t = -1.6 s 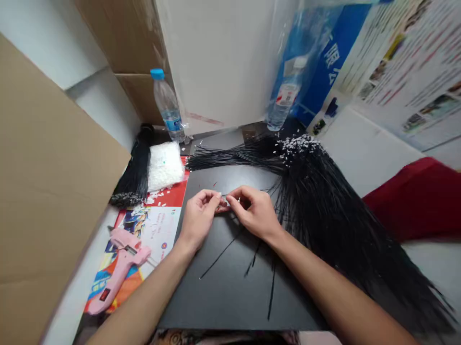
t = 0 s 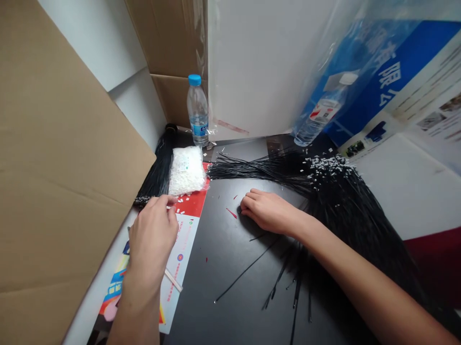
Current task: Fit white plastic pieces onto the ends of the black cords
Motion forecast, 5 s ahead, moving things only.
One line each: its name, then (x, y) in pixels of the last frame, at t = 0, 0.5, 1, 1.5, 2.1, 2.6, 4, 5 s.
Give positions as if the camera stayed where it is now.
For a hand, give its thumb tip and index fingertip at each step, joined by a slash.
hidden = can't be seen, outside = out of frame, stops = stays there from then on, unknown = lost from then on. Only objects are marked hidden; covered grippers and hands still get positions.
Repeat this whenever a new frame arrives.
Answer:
black cord: hidden hidden (256, 219) (254, 221) (252, 224) (250, 227) (245, 224) hidden
small white plastic piece: hidden hidden (239, 219) (246, 225) (245, 225) (247, 226) (243, 221) hidden
left hand: (170, 207)/(176, 204) (194, 206)/(198, 207) (234, 220)/(238, 218) (248, 225)/(246, 223) (248, 224)/(247, 222) (248, 226)/(247, 223) (245, 221)/(243, 220) (178, 209)/(178, 209)

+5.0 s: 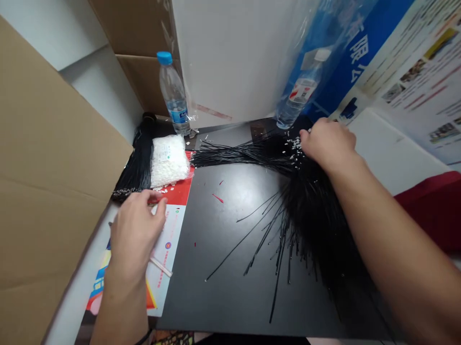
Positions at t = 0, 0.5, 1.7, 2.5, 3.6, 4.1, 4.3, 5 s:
left hand: (161, 197)/(161, 197) (161, 199)/(166, 199) (207, 202)/(201, 194) (218, 207)/(219, 207) (223, 210)/(219, 206) (227, 213)/(219, 205) stops

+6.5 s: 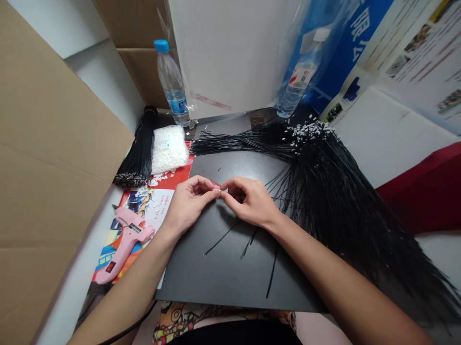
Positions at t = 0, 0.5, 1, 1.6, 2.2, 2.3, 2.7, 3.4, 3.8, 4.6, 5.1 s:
black cord: (223, 190) (222, 189) (225, 189) (225, 187) (276, 104) (391, 0) (316, 116) hidden hidden hidden hidden
black cord: hidden hidden hidden hidden hidden hidden hidden hidden hidden outside (222, 169)
small white plastic piece: (220, 190) (220, 188) (223, 187) (223, 186) (267, 108) (375, 8) (310, 115) hidden hidden hidden hidden
left hand: (223, 190)/(213, 189) (224, 188)/(207, 193) (226, 186)/(218, 184) (226, 186)/(223, 191) (218, 176)/(215, 182) (220, 177)/(218, 184) (182, 177)/(186, 175) (164, 176)/(167, 179) (168, 173)/(171, 176) (183, 167)/(190, 165) (218, 172)/(216, 173)
right hand: (223, 195)/(222, 196) (223, 194)/(224, 197) (223, 191)/(225, 193) (224, 190)/(225, 193) (270, 120)/(270, 121) (359, 37)/(388, 13) (305, 119)/(318, 116) (215, 141)/(214, 141) (202, 141)/(202, 145) (218, 9)/(201, 14) (224, 162)/(225, 167)

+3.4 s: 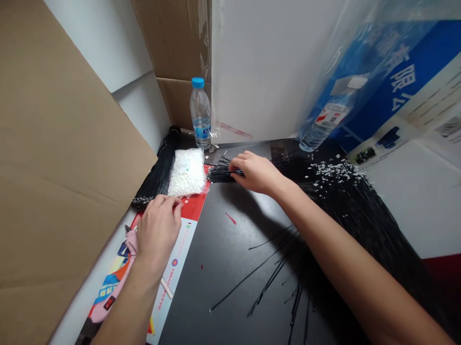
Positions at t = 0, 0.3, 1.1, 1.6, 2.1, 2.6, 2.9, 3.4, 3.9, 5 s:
black cord: hidden hidden (275, 74) (240, 215) (242, 225) (241, 225) (242, 226) (240, 229) (243, 231) (246, 235)
small white plastic piece: hidden hidden hidden (232, 220) (235, 224) (236, 228) (237, 230) (236, 230) (239, 233) (241, 238)
left hand: (177, 204)/(179, 207) (182, 204)/(184, 206) (200, 204)/(206, 200) (237, 222)/(232, 215) (240, 227)/(237, 218) (242, 231)/(238, 223) (242, 233)/(238, 224) (239, 231)/(236, 225) (245, 237)/(240, 229) (249, 243)/(246, 234)
right hand: (233, 174)/(232, 173) (219, 172)/(219, 174) (273, 93)/(251, 88) (244, 211)/(243, 212) (243, 223)/(239, 228) (241, 224)/(239, 228) (240, 224)/(239, 229) (242, 230)/(238, 231) (242, 232)/(241, 237) (240, 240)/(241, 242)

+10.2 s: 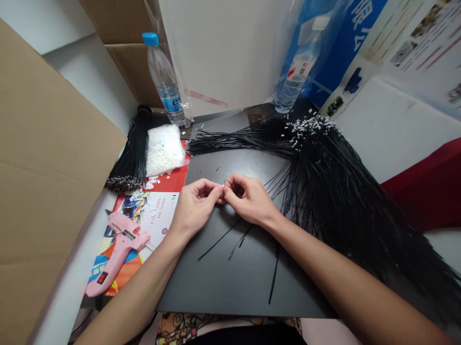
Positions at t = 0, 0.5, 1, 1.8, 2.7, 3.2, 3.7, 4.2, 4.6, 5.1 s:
black cord: (225, 186) (224, 187) (227, 190) (223, 188) (223, 187) (300, 119) (346, 86) hidden hidden hidden
small white plastic piece: (223, 187) (221, 186) (225, 190) hidden hidden (291, 116) (334, 87) hidden hidden hidden
left hand: (229, 186)/(223, 192) (229, 185)/(223, 189) (227, 189)/(224, 191) (224, 185)/(221, 190) (224, 185)/(221, 190) (204, 172)/(203, 174) (154, 175)/(158, 172) (157, 182)/(162, 177) (157, 178)/(164, 180) (162, 173)/(167, 176)
right hand: (224, 192)/(226, 195) (224, 190)/(225, 193) (228, 193)/(227, 195) (224, 189)/(221, 193) (224, 189)/(223, 193) (288, 124)/(284, 126) (336, 91)/(337, 95) (264, 126)/(264, 122) (201, 150)/(201, 154) (198, 150)/(198, 153)

